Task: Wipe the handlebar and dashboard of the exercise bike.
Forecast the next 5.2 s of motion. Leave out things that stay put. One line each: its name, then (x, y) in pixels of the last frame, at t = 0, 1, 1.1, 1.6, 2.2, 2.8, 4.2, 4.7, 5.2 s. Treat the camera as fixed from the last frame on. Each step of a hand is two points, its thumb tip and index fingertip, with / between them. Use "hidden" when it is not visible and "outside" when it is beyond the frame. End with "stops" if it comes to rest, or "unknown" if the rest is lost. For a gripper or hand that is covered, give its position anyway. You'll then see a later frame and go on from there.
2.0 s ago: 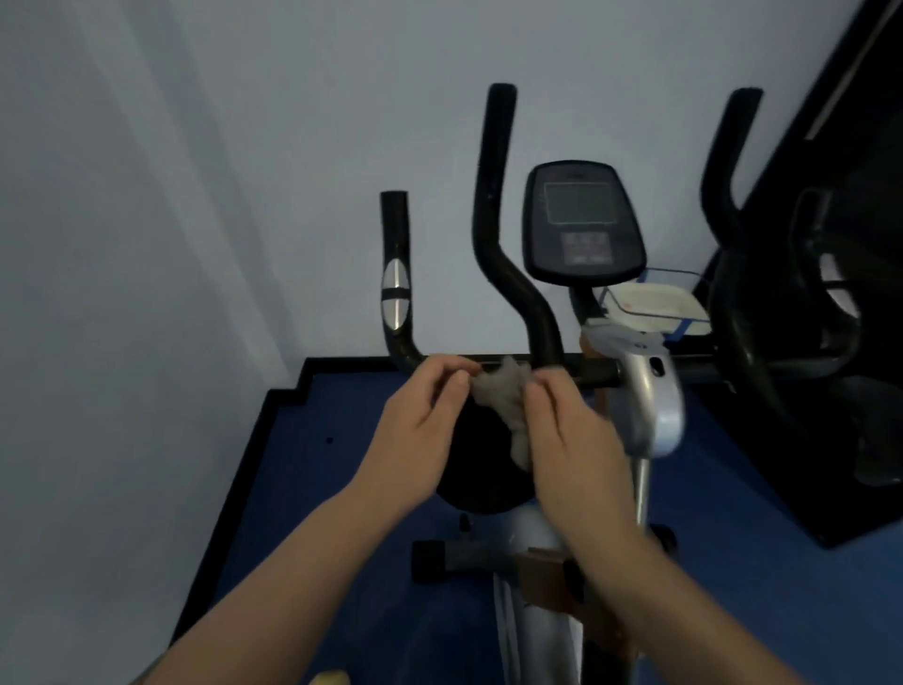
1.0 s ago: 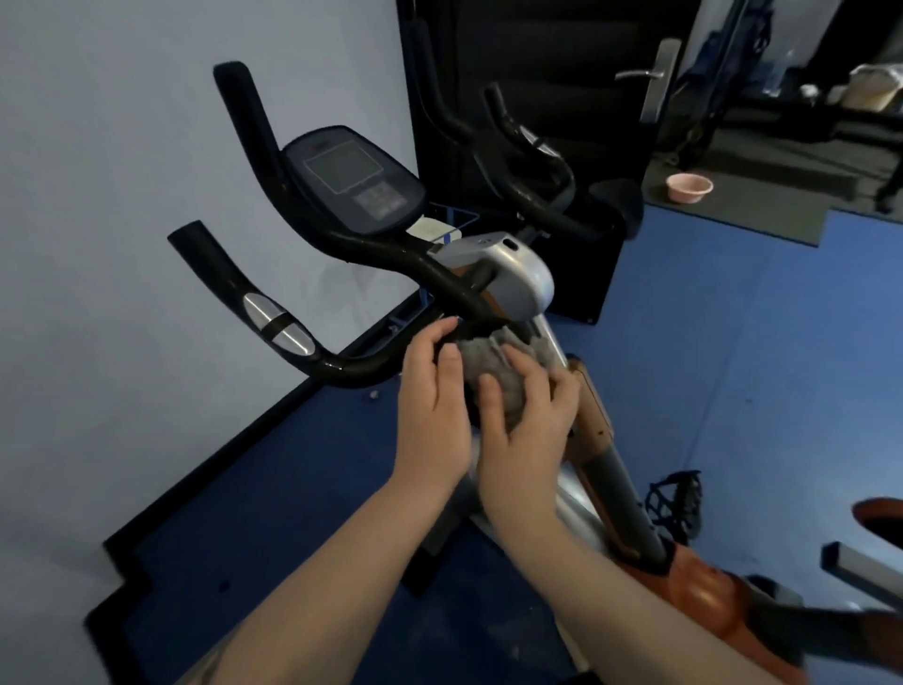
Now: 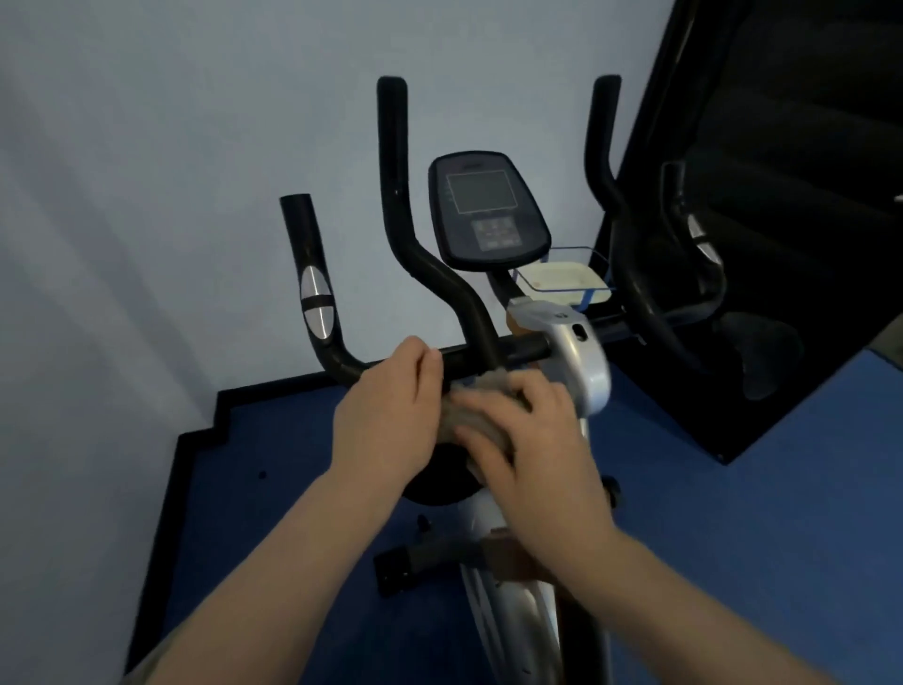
gray cleaning cloth: (477, 411) (476, 346) (495, 368) (494, 333) (504, 340) (499, 398) (471, 401) (487, 411) (436, 380)
left hand: (435, 344)/(434, 380) (444, 348)/(435, 387) (448, 347)/(439, 388) (442, 352)/(432, 393) (448, 348)/(436, 393) (433, 362)/(434, 385) (434, 408)/(450, 374) (428, 401)/(450, 372) (428, 437)/(409, 425)
right hand: (460, 421)/(450, 383) (480, 342)/(477, 313) (487, 380)/(483, 346) (523, 324)/(518, 330) (531, 339)/(516, 332) (478, 372)/(458, 364) (472, 368)/(481, 389) (478, 400)/(484, 407) (419, 365)/(437, 381)

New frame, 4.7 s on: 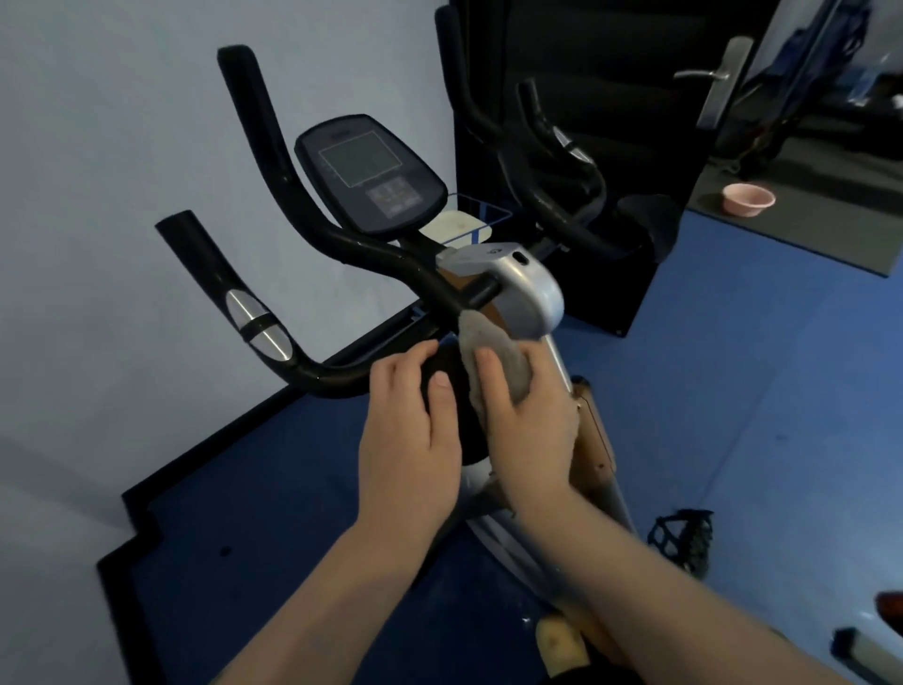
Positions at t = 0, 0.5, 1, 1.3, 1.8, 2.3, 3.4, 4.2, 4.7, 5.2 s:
gray cleaning cloth: (491, 356) (430, 349) (384, 386) (436, 346) (470, 358) (411, 336) (321, 358) (274, 332) (210, 250) (221, 254)
left hand: (440, 370)/(441, 336) (453, 403)/(423, 403) (443, 405)/(430, 425) (423, 365)/(421, 383) (409, 374)/(421, 358) (335, 367)/(335, 340) (232, 374)/(241, 327) (159, 300)/(165, 213) (154, 302)/(167, 222) (141, 290)/(133, 225)
right hand: (482, 349)/(484, 355) (411, 341)/(428, 352) (376, 359)/(385, 359) (449, 323)/(437, 327) (473, 403)/(461, 405) (403, 340)/(381, 331) (341, 359)/(330, 355) (286, 388)/(303, 315) (190, 271)/(234, 226) (217, 264)/(234, 245)

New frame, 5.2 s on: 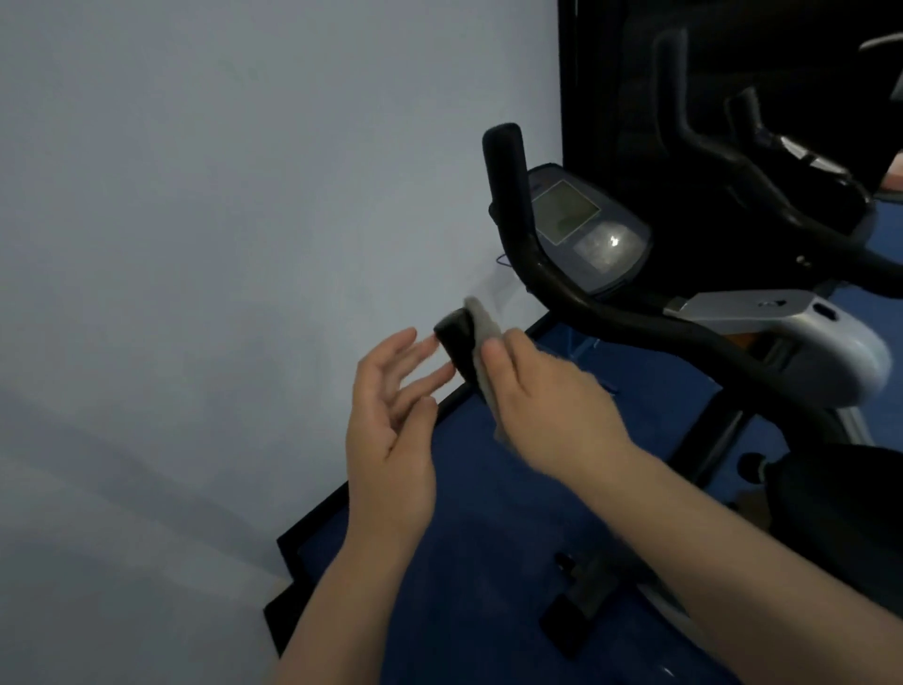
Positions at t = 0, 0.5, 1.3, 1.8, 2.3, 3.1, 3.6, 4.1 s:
gray cleaning cloth: (483, 346) (463, 321) (604, 444) (525, 406) (497, 392) (684, 459) (717, 239) (609, 319)
left hand: (425, 401)/(422, 334) (432, 382)/(436, 334) (525, 396)/(550, 381) (464, 419)/(476, 364) (462, 447)/(476, 375) (630, 432)/(649, 394) (550, 327)/(571, 299) (567, 344)/(574, 292)
right hand: (486, 360)/(489, 333) (450, 340)/(470, 280) (618, 451)/(610, 456) (522, 440)/(529, 376) (483, 414)/(505, 342) (668, 486)/(674, 486) (711, 212)/(694, 232) (616, 331)/(597, 310)

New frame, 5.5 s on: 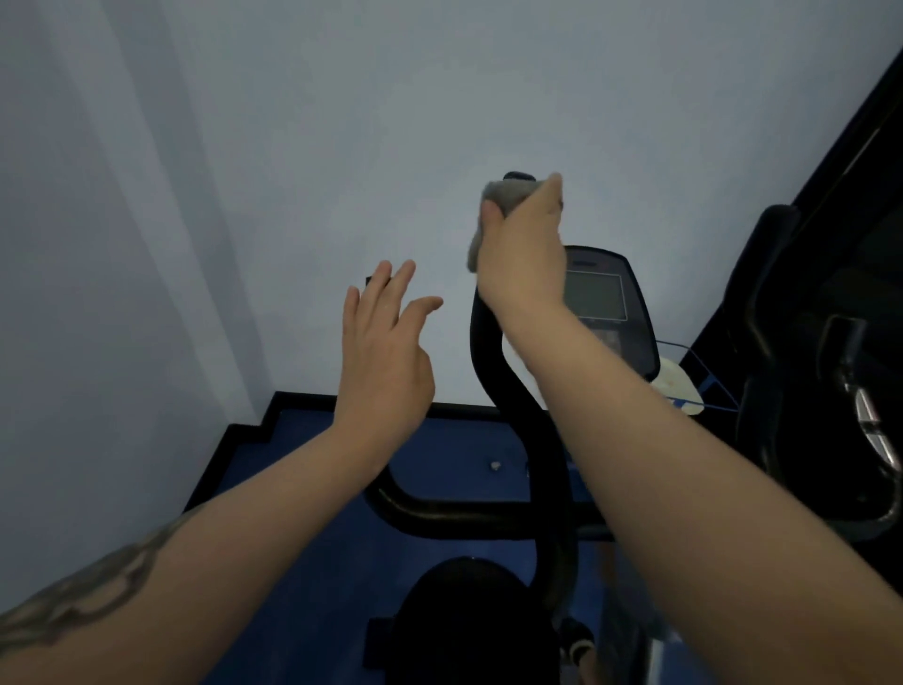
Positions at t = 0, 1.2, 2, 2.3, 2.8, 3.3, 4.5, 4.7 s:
gray cleaning cloth: (501, 205) (484, 249) (453, 309) (492, 274) (484, 356) (514, 413) (509, 296) (494, 303)
left hand: (389, 352)/(430, 303) (392, 354)/(430, 308) (394, 351)/(429, 299) (393, 351)/(427, 302) (393, 355)/(431, 311) (406, 361)/(450, 337) (422, 366)/(462, 365) (394, 344)/(433, 338)
right hand: (489, 201)/(542, 177) (469, 274)/(517, 232) (457, 290)/(448, 303) (484, 276)/(467, 266) (471, 367)/(456, 359) (504, 419)/(485, 414) (511, 304)/(509, 318) (498, 324)/(503, 341)

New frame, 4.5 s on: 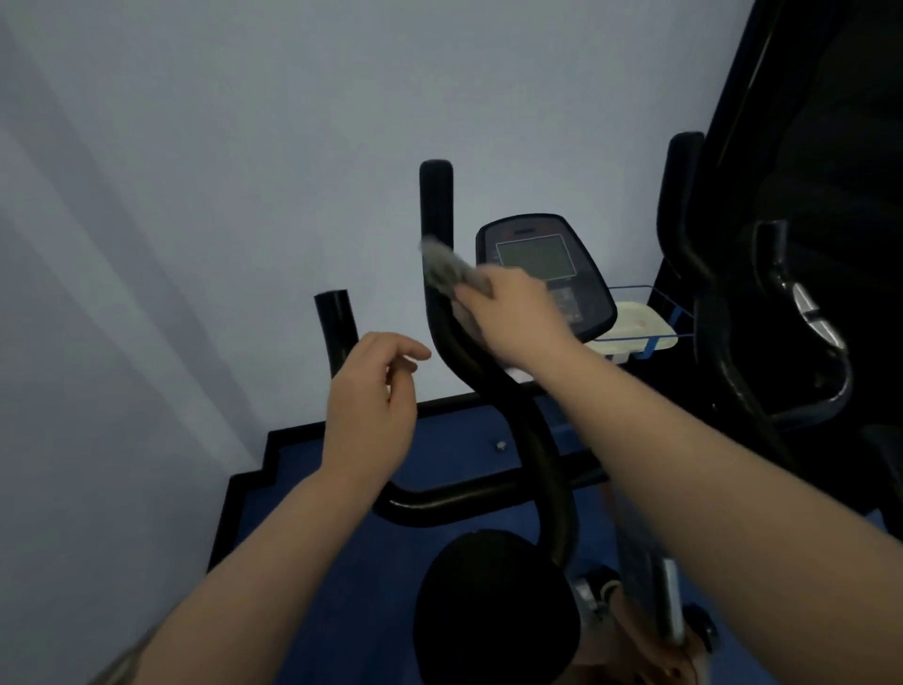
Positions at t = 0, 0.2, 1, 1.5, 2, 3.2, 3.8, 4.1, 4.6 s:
gray cleaning cloth: (456, 280) (444, 290) (458, 264) (417, 293) (401, 297) (461, 481) (371, 436) (351, 401) (331, 315)
left hand: (389, 367)/(426, 356) (359, 353)/(395, 338) (353, 360)/(392, 346) (354, 360)/(390, 348) (355, 360)/(388, 349) (358, 455)/(381, 418) (329, 419)/(351, 389) (311, 410)/(336, 378) (300, 346)/(327, 286)
right hand: (459, 287)/(462, 301) (452, 309)/(463, 324) (457, 226)/(446, 238) (407, 291)/(403, 273) (383, 282)/(394, 276) (430, 447)/(439, 448) (348, 440)/(378, 398) (334, 403)/(369, 367) (312, 312)/(352, 285)

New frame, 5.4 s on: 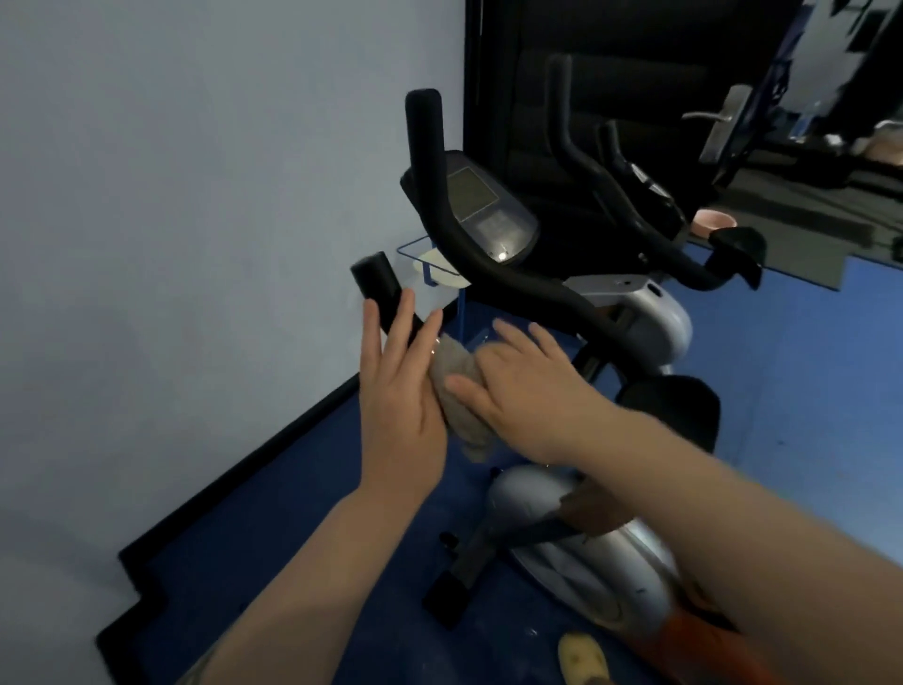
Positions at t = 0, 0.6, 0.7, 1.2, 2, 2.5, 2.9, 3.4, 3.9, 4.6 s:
gray cleaning cloth: (461, 393) (526, 418) (553, 417) (559, 310) (556, 326) (572, 311) (602, 308) (612, 323) (623, 306) (655, 342)
left hand: (422, 361)/(433, 306) (460, 360)/(485, 317) (481, 355)/(508, 311) (498, 330)/(518, 306) (493, 340)/(511, 326) (490, 342)/(509, 324) (487, 339)/(502, 321) (490, 338)/(505, 325) (488, 337)/(507, 326) (493, 332)/(509, 322)
right hand: (450, 378)/(476, 374) (528, 439)/(524, 417) (547, 429)/(528, 412) (558, 321)/(541, 287) (550, 304)/(549, 301) (568, 257)/(549, 271) (599, 293)/(584, 287) (620, 297)/(578, 299) (622, 338)/(585, 281) (670, 346)/(628, 329)

